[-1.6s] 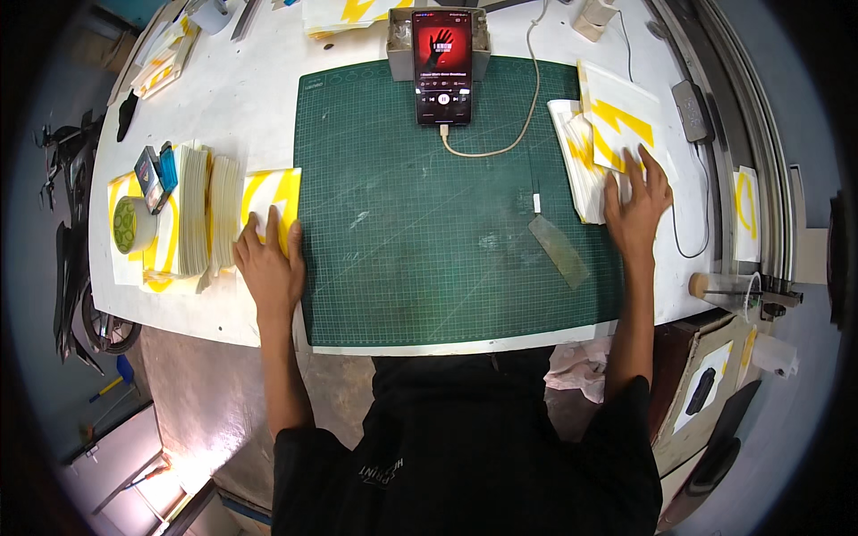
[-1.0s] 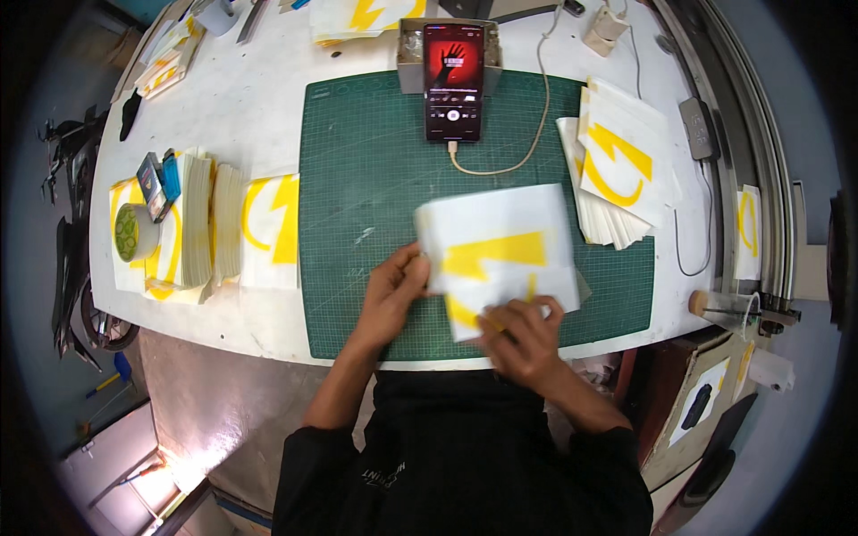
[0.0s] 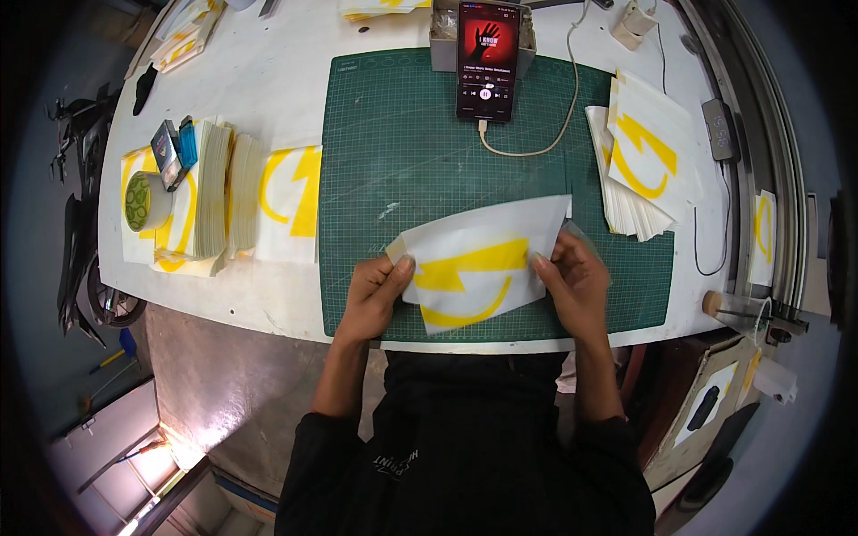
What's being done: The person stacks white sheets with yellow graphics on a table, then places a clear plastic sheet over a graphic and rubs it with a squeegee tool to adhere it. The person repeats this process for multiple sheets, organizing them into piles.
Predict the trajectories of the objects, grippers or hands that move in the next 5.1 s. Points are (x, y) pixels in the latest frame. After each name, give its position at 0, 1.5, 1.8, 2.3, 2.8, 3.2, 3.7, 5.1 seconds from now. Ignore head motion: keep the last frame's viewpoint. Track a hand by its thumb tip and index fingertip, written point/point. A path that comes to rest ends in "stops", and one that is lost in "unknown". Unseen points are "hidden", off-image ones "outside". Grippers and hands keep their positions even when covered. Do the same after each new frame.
white sheet with yellow graphic: (479, 264) (486, 272) (492, 274) (478, 278) (467, 266) (462, 236) (463, 249) (458, 222)
left hand: (404, 258)/(426, 263) (436, 281)/(434, 250) (445, 282)/(441, 246) (396, 264)/(376, 237) (418, 243)/(436, 252) (401, 245)/(416, 221) (433, 328)/(433, 296) (459, 287)/(463, 261)
right hand: (543, 255)/(546, 248) (552, 281)/(558, 277) (557, 320)/(542, 277) (536, 263)/(507, 253) (543, 236)/(508, 228) (515, 293)/(544, 220) (524, 282)/(536, 234) (495, 264)/(506, 218)

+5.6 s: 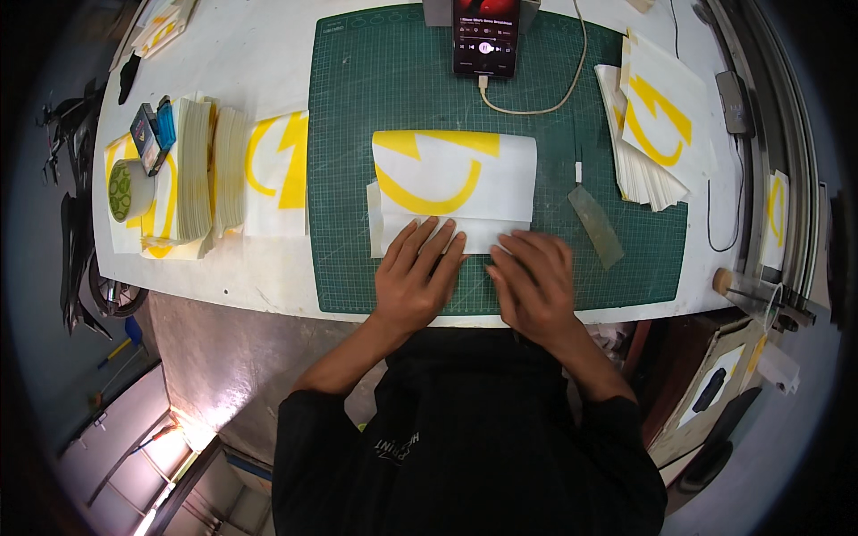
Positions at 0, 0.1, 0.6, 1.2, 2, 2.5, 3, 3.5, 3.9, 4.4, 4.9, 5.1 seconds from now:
white sheet with yellow graphic: (453, 192) (451, 193) (447, 202) (446, 200) (444, 200) (448, 201) (447, 200) (444, 199) (437, 189) (440, 205) (445, 206) (449, 189)
left hand: (458, 254)/(461, 234) (453, 257)/(456, 236) (439, 298)/(429, 247) (417, 280)/(422, 239) (407, 262)/(401, 231) (395, 258)/(388, 234) (389, 257)/(386, 237) (413, 258)/(421, 224) (414, 251)/(408, 150) (410, 278)/(412, 162) (408, 279)/(398, 155) (428, 264)/(413, 158)
right hand: (503, 268)/(502, 250) (499, 262)/(494, 245) (493, 285)/(499, 256) (516, 281)/(523, 261) (478, 257)/(483, 245) (474, 259)/(485, 246) (502, 247)/(525, 236) (472, 257)/(472, 221) (476, 260)/(457, 148) (468, 255)/(460, 148) (486, 201)/(499, 137) (483, 229)/(486, 156)

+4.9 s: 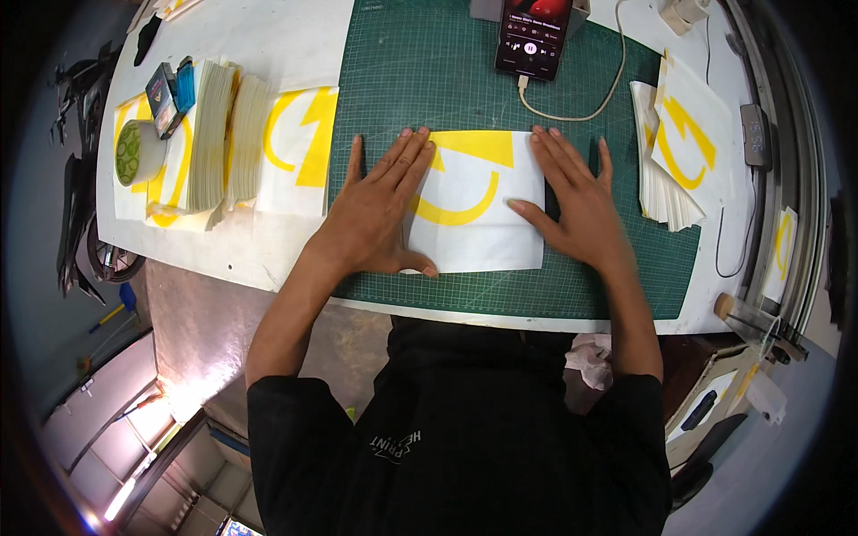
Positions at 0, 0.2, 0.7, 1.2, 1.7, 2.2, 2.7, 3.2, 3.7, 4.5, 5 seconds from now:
white sheet with yellow graphic: (472, 201) (479, 184) (484, 195) (484, 207) (483, 208) (481, 207) (482, 206) (482, 205) (484, 217) (485, 216) (508, 202)
left hand: (424, 270)/(430, 144) (448, 258)/(448, 149) (445, 239)/(448, 212) (454, 266)/(461, 239) (453, 267)/(458, 241) (448, 270)/(456, 239) (456, 269)/(464, 235) (487, 270)/(476, 222) (504, 287)/(501, 237) (475, 246)/(443, 182) (488, 247)/(449, 190)
right hand: (512, 201)/(532, 139) (508, 229)/(520, 157) (521, 234)/(514, 221) (511, 262)/(507, 246) (511, 263)/(507, 247) (507, 265)/(507, 248) (487, 265)/(489, 235) (548, 252)/(556, 226) (501, 179)/(505, 176) (464, 249)/(480, 187) (611, 246)/(640, 235)

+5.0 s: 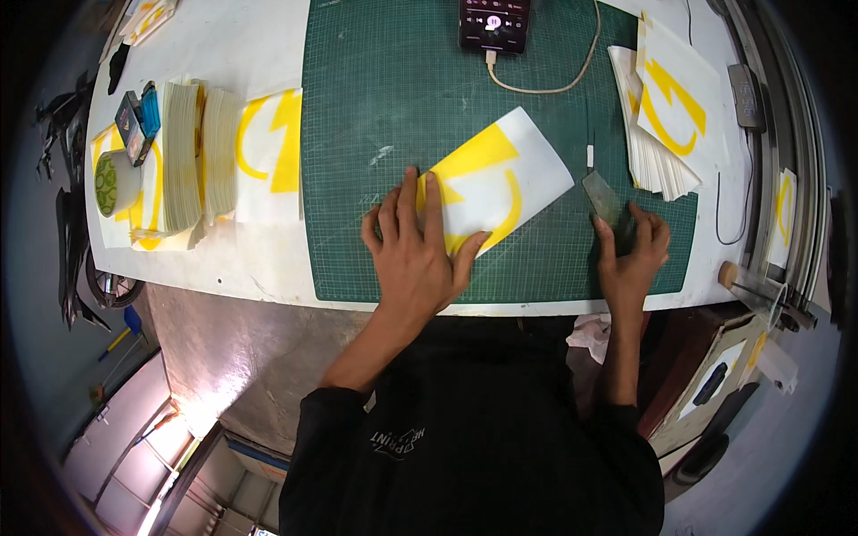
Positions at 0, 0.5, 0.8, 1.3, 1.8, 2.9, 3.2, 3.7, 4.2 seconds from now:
white sheet with yellow graphic: (487, 186) (474, 191) (493, 190) (492, 184) (490, 189) (468, 180) (468, 178) (446, 176) (447, 178)
translucent plastic squeegee: (609, 209) (507, 234) (547, 229) (467, 194) (519, 142) (492, 258) (480, 236) (536, 253) (556, 227)
left hand: (472, 235)/(424, 180) (473, 249)/(425, 188) (473, 250)/(426, 190) (475, 248)/(426, 188) (451, 196)/(446, 159) (480, 222)/(493, 168) (476, 229)/(491, 168) (472, 236)/(464, 163) (468, 229)/(461, 162)
right hand: (603, 222)/(632, 207) (539, 252)/(547, 229) (561, 251)/(573, 231) (505, 218)/(499, 189) (534, 169)/(533, 142) (518, 262)/(511, 250) (488, 248)/(486, 226) (546, 271)/(555, 250) (561, 251)/(576, 228)

